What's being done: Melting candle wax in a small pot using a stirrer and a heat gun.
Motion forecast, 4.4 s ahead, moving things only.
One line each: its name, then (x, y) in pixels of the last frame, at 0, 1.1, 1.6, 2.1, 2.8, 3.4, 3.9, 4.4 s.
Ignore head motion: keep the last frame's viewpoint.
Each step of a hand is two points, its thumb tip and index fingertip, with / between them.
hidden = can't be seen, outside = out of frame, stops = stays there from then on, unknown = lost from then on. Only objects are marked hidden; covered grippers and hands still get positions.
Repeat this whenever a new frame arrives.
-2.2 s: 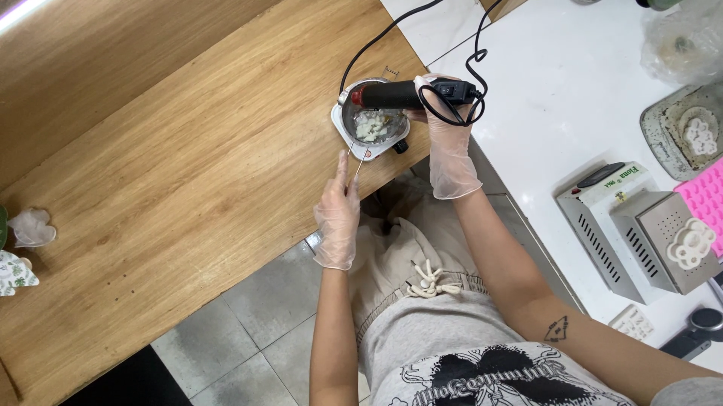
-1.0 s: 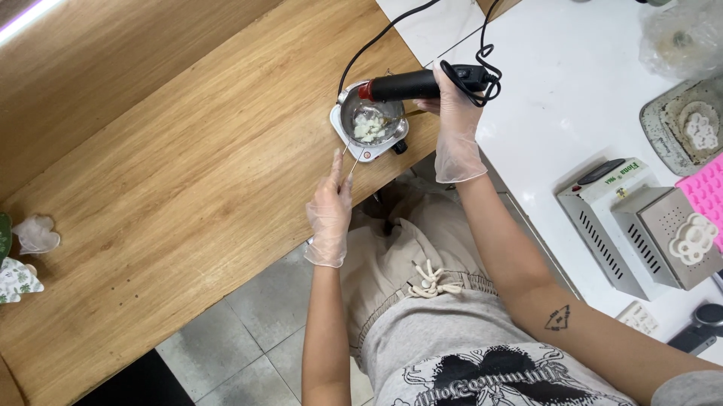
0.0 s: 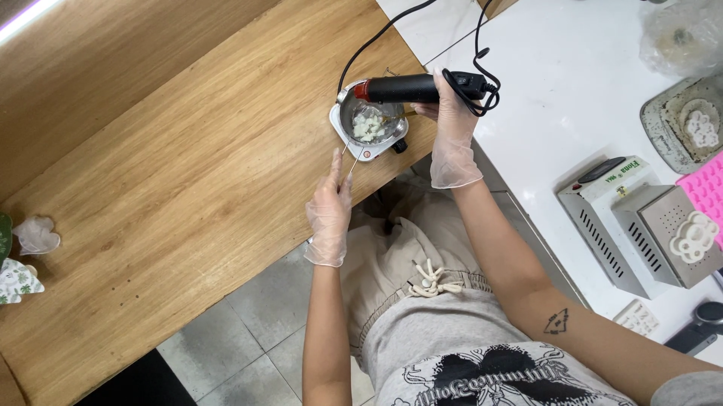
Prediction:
left hand: (347, 179)/(336, 150) (350, 179)/(341, 150) (351, 179)/(342, 150) (351, 179)/(342, 150) (341, 180)/(332, 149) (333, 174)/(319, 143) (303, 158)/(322, 183) (290, 149)/(303, 169)
right hand: (438, 73)/(445, 83) (422, 77)/(439, 86) (413, 76)/(436, 78) (421, 73)/(437, 83) (425, 71)/(431, 74) (421, 67)/(425, 70) (422, 64)/(425, 75) (420, 66)/(420, 74)

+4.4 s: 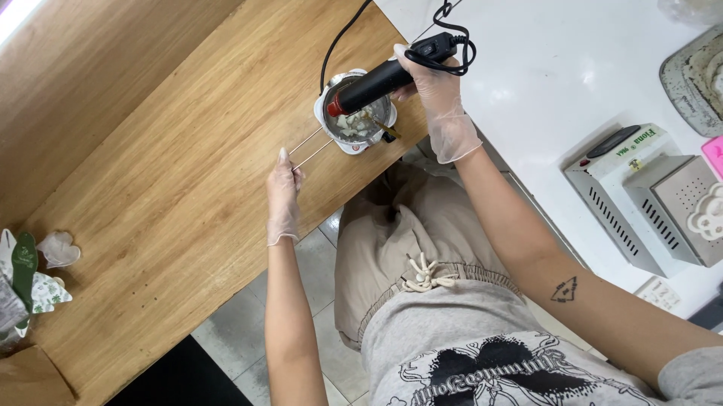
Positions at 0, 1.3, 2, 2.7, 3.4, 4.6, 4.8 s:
black heat gun with red nozzle: (389, 77) (397, 91) (393, 91) (392, 84) (403, 74) (392, 58) (391, 60)
left hand: (281, 150)/(297, 168) (277, 143)/(288, 161) (279, 143)/(290, 161) (278, 145)/(289, 162) (279, 144)/(289, 161) (275, 89)/(281, 106) (277, 89)/(283, 106)
right hand: (397, 52)/(401, 59) (403, 63)/(406, 72) (401, 62)/(402, 71) (408, 55)/(408, 68) (424, 49)/(422, 60) (402, 25)/(402, 41) (399, 27)/(402, 39)

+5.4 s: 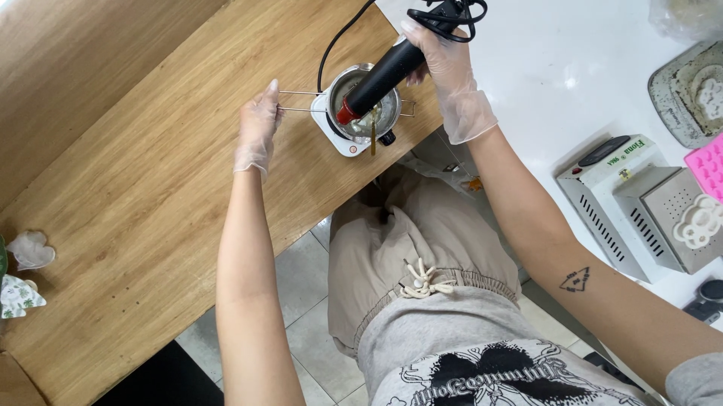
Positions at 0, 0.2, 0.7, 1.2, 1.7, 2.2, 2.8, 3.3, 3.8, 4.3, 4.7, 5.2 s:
black heat gun with red nozzle: (398, 64) (398, 66) (401, 72) (395, 69) (397, 68) (397, 70) (423, 60) (484, 109) (472, 109) (473, 107) (413, 95) (395, 84)
left hand: (274, 83)/(279, 99) (273, 83)/(279, 98) (272, 84)/(281, 91) (272, 85)/(280, 95) (271, 84)/(280, 95) (270, 85)/(278, 97) (263, 130)/(288, 141) (347, 183)/(363, 176) (373, 163)/(377, 161) (372, 162)/(379, 164) (374, 163)/(388, 163) (372, 160)/(397, 157)
right hand: (406, 29)/(407, 41) (408, 32)/(409, 44) (409, 34)/(412, 41) (406, 34)/(407, 46) (408, 32)/(409, 44) (407, 35)/(409, 46) (461, 36)/(454, 46) (532, 93)/(524, 109) (506, 88)/(505, 101) (503, 86)/(503, 95) (432, 89)/(447, 79) (397, 78)/(418, 70)

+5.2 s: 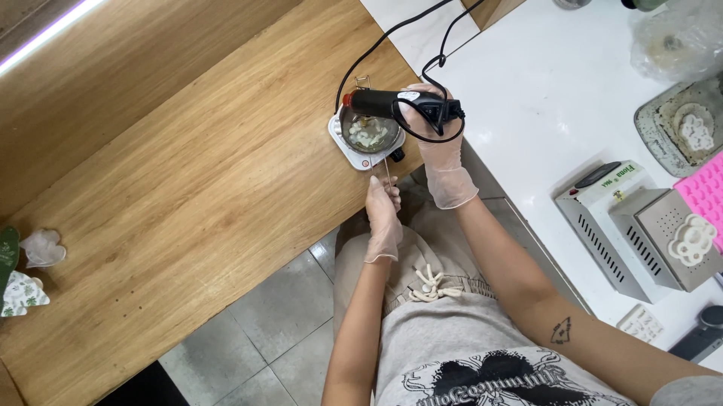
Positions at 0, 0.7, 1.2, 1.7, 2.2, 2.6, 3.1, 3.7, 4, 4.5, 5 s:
black heat gun with red nozzle: (398, 105) (393, 101) (398, 100) (397, 100) (394, 102) (389, 107) (388, 107) (390, 108) (390, 108) (390, 108) (428, 86)
left hand: (372, 179)/(395, 177) (378, 171)/(397, 164) (399, 169)/(402, 169) (403, 172)/(403, 170) (403, 171)/(402, 169) (404, 173)/(404, 172) (405, 174)/(405, 172) (405, 176)/(406, 174) (401, 175)/(408, 174) (398, 177)/(412, 177) (398, 178)/(396, 182)
right hand: (399, 99)/(417, 94) (395, 90)/(409, 87) (406, 89)/(421, 88) (402, 88)/(417, 86) (398, 92)/(413, 88) (395, 95)/(407, 87) (394, 105)/(402, 93) (392, 112)/(402, 98) (389, 113)/(400, 98) (390, 111)/(402, 97) (443, 78)/(454, 68)

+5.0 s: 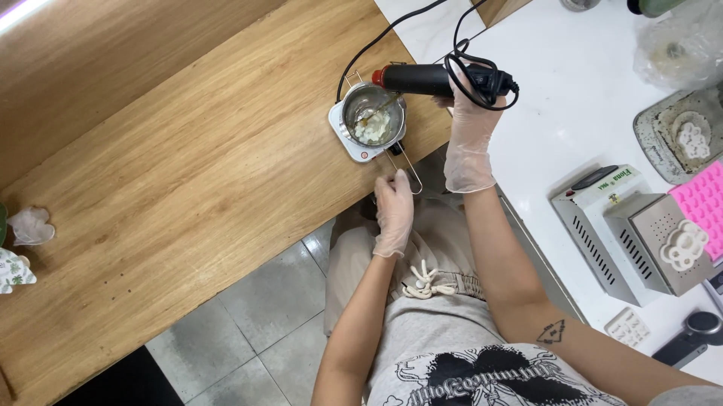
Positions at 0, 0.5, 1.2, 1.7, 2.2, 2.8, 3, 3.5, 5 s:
black heat gun with red nozzle: (436, 80) (460, 68) (428, 67) (396, 59) (350, 66) (339, 70) (338, 70) (335, 74) (341, 75)
small gold stirring spoon: (384, 105) (380, 106) (339, 122) (351, 146) (341, 151) stops
left hand: (399, 173)/(397, 177) (416, 101)/(398, 83) (341, 136)/(340, 137) (353, 152)/(356, 170) (403, 173)/(413, 175) (393, 180)/(393, 182) stops
right hand: (453, 73)/(463, 64) (500, 55)/(491, 66) (428, 71)/(442, 44) (380, 69)/(394, 50) (340, 89)/(352, 68) (335, 95)/(345, 70) (334, 95)/(343, 72) (331, 100)/(340, 78) (346, 106)/(342, 81)

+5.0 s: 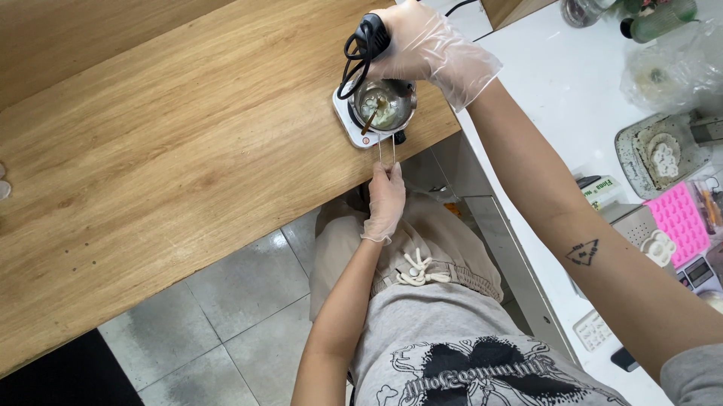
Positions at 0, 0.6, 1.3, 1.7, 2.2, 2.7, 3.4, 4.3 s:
black heat gun with red nozzle: (372, 44) (374, 45) (379, 62) (383, 61) (375, 45) (382, 59) (388, 61) (490, 82)
right hand: (371, 78)/(371, 51) (373, 79)/(376, 53) (363, 81)/(371, 61) (371, 82)/(372, 58) (364, 78)/(373, 54) (362, 76)/(371, 54) (368, 76)/(380, 55) (527, 61)/(519, 69)

